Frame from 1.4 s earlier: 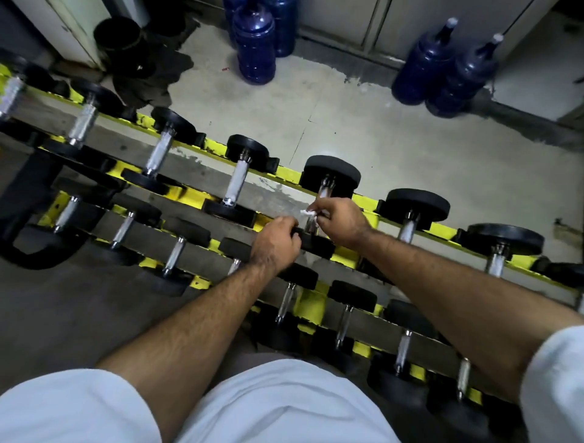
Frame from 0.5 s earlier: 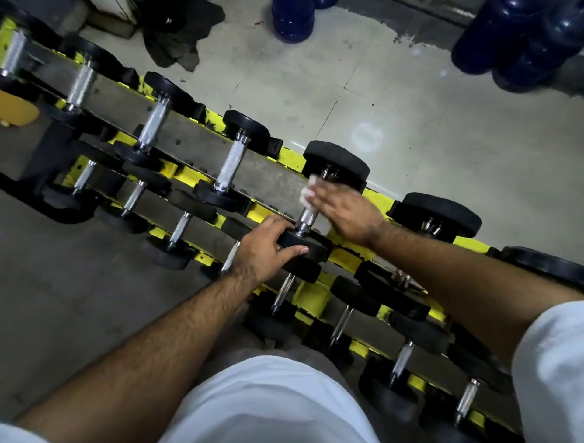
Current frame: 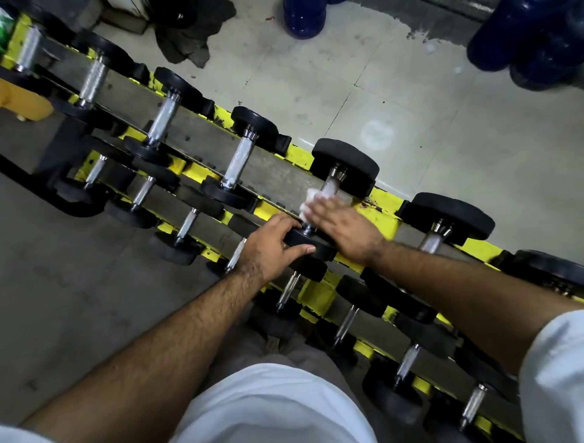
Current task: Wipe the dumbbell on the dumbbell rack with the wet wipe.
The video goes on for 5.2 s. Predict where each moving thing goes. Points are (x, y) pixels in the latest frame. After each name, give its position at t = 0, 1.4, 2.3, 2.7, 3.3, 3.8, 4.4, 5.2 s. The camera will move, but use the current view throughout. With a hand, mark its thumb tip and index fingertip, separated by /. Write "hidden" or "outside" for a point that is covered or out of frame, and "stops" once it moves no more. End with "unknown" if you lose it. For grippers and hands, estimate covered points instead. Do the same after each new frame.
white wet wipe: (310, 203) (319, 186) hidden hidden (325, 172) (306, 213) (307, 211) (308, 205)
left hand: (318, 246)/(301, 226) (301, 242)/(296, 226) (303, 239)/(296, 224) (301, 241)/(289, 220) (302, 241)/(290, 221) (301, 240)/(289, 222) (300, 240)/(289, 223) (296, 249)/(293, 224)
right hand: (328, 230)/(306, 209) (328, 203)/(317, 189) (307, 220)/(307, 220) (322, 205)/(318, 209) (319, 197)/(323, 182) (325, 226)/(305, 211) (322, 230)/(306, 216) (326, 210)/(313, 199)

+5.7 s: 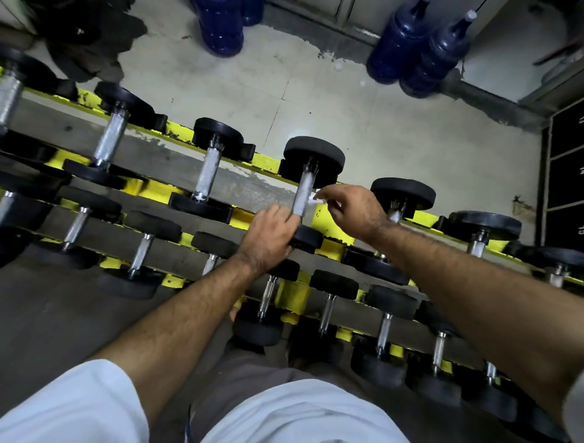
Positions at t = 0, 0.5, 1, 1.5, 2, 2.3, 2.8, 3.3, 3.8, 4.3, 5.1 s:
white wet wipe: (316, 198) (314, 199) (302, 183) (291, 198) hidden hidden hidden hidden hidden (286, 210) (301, 181)
left hand: (291, 243)/(292, 224) (284, 251)/(298, 236) (316, 255)/(304, 234) (309, 239)/(290, 226) (293, 235)/(279, 220) (294, 235)/(276, 222) (299, 234)/(278, 222) (299, 234)/(278, 223) (298, 234)/(279, 223) (296, 234)/(277, 222) (298, 232)/(289, 220)
right hand: (336, 204)/(319, 195) (329, 207)/(315, 197) (321, 193)/(304, 184) (309, 208)/(291, 196) (304, 208)/(291, 202) (306, 205)/(291, 206) (301, 202)/(300, 203) (303, 206)/(295, 179) (302, 203)/(298, 190) (299, 229)/(280, 221) (325, 204)/(300, 177)

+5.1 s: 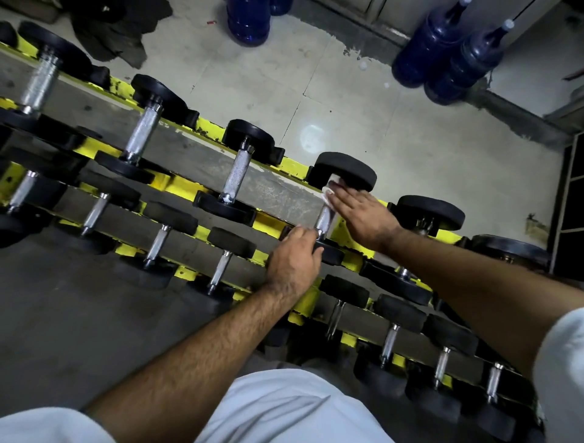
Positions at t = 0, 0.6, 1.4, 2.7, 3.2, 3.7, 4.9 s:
white wet wipe: (329, 192) (321, 204) (380, 242) (410, 238) (406, 251) (412, 243) (406, 246)
left hand: (325, 245)/(316, 231) (327, 250)/(316, 234) (367, 269)/(357, 254) (430, 295)/(408, 276) (431, 296)/(408, 278) stops
right hand: (352, 217)/(330, 188) (339, 219)/(321, 204) (383, 241)/(376, 236) (425, 245)/(410, 233) (426, 267)/(411, 248) (426, 265)/(410, 245) (423, 253)/(403, 244)

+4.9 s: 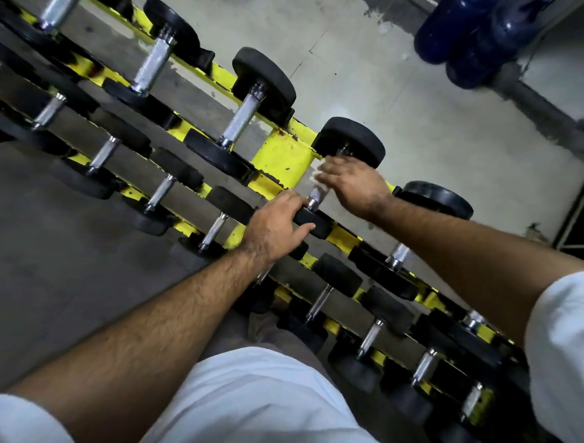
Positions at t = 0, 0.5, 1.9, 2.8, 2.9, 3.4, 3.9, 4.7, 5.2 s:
white wet wipe: (318, 175) hidden hidden hidden hidden (309, 177) (321, 179) (323, 162) (323, 170)
left hand: (315, 223)/(307, 202) (306, 217)/(298, 201) (301, 217)/(295, 195) (298, 217)/(294, 194) (297, 217)/(293, 193) (288, 225)/(294, 193) (288, 218)/(292, 205) (297, 233)/(307, 209) (314, 222)/(299, 198)
right hand: (335, 186)/(317, 173) (319, 205)/(310, 177) (315, 208)/(300, 206) (324, 198)/(309, 190) (333, 184)/(317, 178) (326, 177)/(308, 174) (343, 184)/(320, 175) (339, 176)/(325, 163) (336, 188)/(323, 175)

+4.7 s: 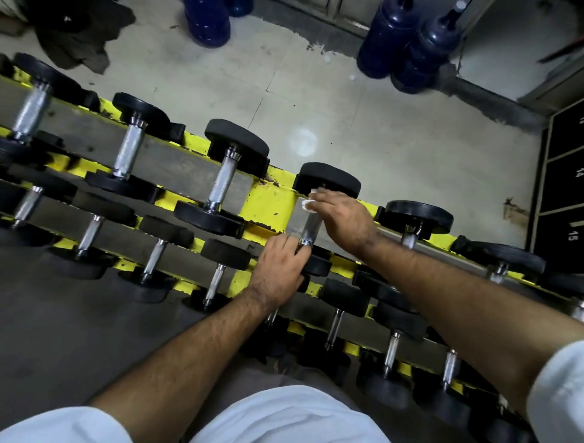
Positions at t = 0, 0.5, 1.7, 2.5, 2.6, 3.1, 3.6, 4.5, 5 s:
white wet wipe: (308, 204) (309, 209) (312, 193) (305, 231) (308, 211) (305, 232) (310, 203) (330, 233) (404, 263)
left hand: (299, 275)/(303, 251) (313, 263)/(294, 243) (309, 261)/(291, 245) (305, 260)/(291, 244) (309, 261)/(295, 246) (314, 268)/(298, 251) (310, 266)/(294, 246) (320, 266)/(314, 251) (401, 298)/(390, 280)
right hand: (326, 213)/(310, 205) (326, 223)/(310, 214) (316, 228)/(307, 199) (323, 249)/(298, 231) (330, 230)/(305, 207) (323, 253)/(298, 233) (332, 229)/(311, 200) (341, 234)/(331, 231) (416, 266)/(405, 263)

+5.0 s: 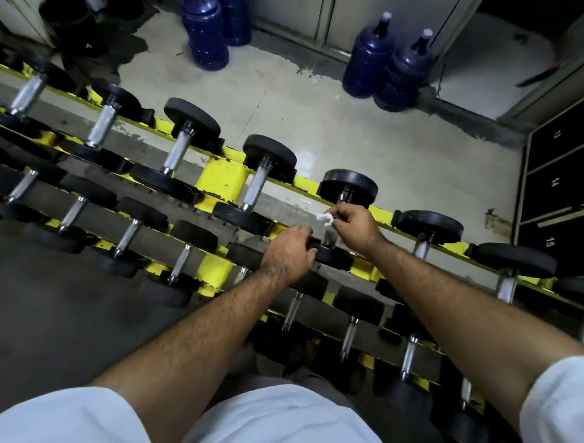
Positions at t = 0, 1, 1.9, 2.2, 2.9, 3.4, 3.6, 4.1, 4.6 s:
white wet wipe: (325, 219) (335, 205) (336, 202) (334, 207) (329, 213) (328, 216) (321, 233) (324, 224) (333, 203)
left hand: (316, 246)/(310, 232) (340, 258)/(325, 244) (341, 257)/(325, 244) (343, 255)/(325, 244) (339, 257)/(324, 243) (344, 259)/(324, 243) (346, 258)/(326, 243) (323, 254)/(316, 239) (330, 256)/(318, 241)
right hand: (336, 221)/(325, 218) (339, 223)/(332, 204) (353, 210)/(336, 200) (349, 216)/(331, 208) (342, 228)/(327, 221) (344, 220)/(329, 218) (336, 245)/(323, 243) (338, 235)/(323, 230) (342, 217)/(330, 211)

